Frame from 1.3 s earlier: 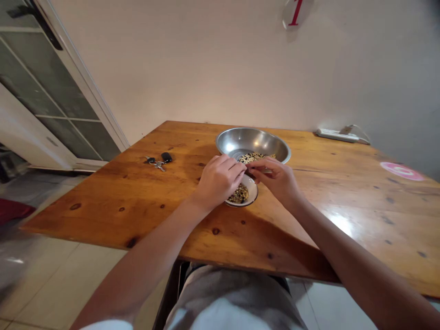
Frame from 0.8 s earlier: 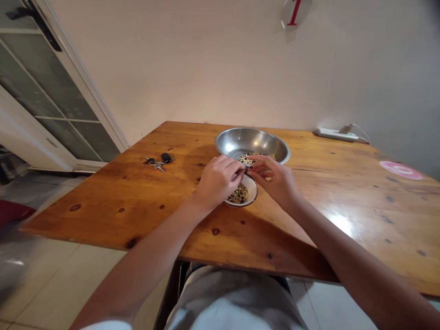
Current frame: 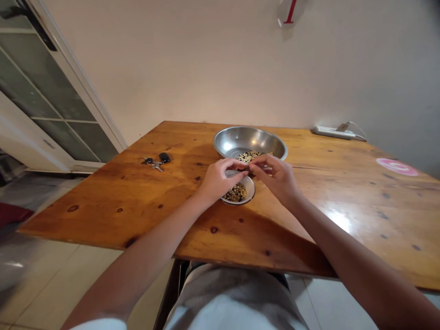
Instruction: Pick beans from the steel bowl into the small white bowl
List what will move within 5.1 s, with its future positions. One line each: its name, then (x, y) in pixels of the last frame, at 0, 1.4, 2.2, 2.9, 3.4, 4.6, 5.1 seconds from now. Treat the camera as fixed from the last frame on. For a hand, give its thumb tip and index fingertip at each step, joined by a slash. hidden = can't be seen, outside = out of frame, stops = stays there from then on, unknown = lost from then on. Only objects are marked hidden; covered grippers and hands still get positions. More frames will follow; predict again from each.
left hand: (246, 173)/(247, 168) (241, 169)/(238, 167) (241, 173)/(240, 172) (237, 177)/(241, 169) (238, 173)/(238, 171) (245, 171)/(242, 180) (246, 175)/(242, 183)

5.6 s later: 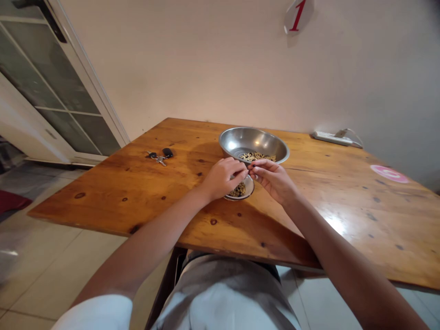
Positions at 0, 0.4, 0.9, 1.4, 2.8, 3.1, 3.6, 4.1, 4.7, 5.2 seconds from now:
right hand: (253, 169)/(254, 165) (253, 170)/(255, 166) (252, 171)/(256, 167) (253, 170)/(253, 166) (254, 169)/(249, 166) (255, 172)/(249, 171) stops

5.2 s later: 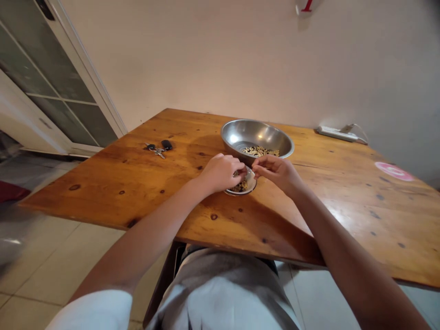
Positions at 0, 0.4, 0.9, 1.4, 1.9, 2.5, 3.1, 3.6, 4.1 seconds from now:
right hand: (253, 167)/(254, 169) (253, 167)/(254, 168) (260, 161)/(260, 161) (259, 164)/(259, 159) (258, 165)/(257, 160) (257, 165)/(256, 159) (256, 166)/(252, 155) (256, 163)/(255, 164) (253, 167)/(253, 167)

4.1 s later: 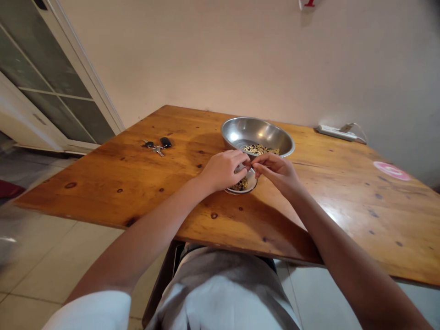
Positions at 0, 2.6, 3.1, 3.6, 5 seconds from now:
left hand: (245, 169)/(247, 167) (234, 159)/(232, 160) (233, 160)/(232, 160) (232, 159)/(230, 159) (239, 159)/(238, 163)

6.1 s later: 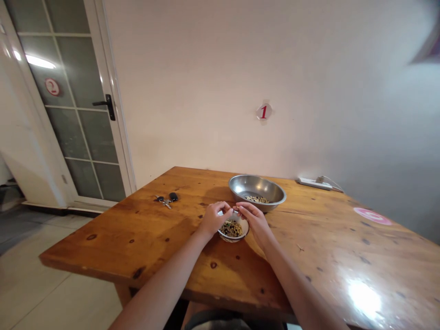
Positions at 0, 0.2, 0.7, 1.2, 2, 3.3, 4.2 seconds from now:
right hand: (239, 207)/(236, 205) (238, 207)/(236, 206) (237, 208)/(235, 208) (236, 209)/(236, 210) (236, 214)/(237, 214) (234, 214)/(234, 214) (247, 204)/(246, 204)

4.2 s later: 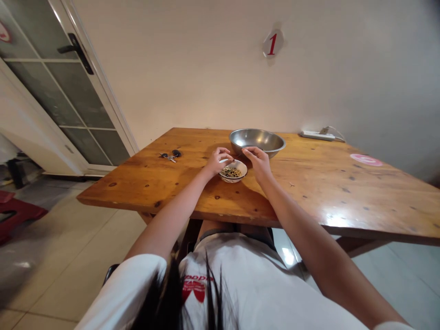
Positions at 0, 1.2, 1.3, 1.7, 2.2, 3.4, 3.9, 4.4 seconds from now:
right hand: (244, 150)/(243, 151) (238, 159)/(238, 159) (239, 158)/(238, 159) (243, 154)/(243, 154) (250, 149)/(249, 149) unknown

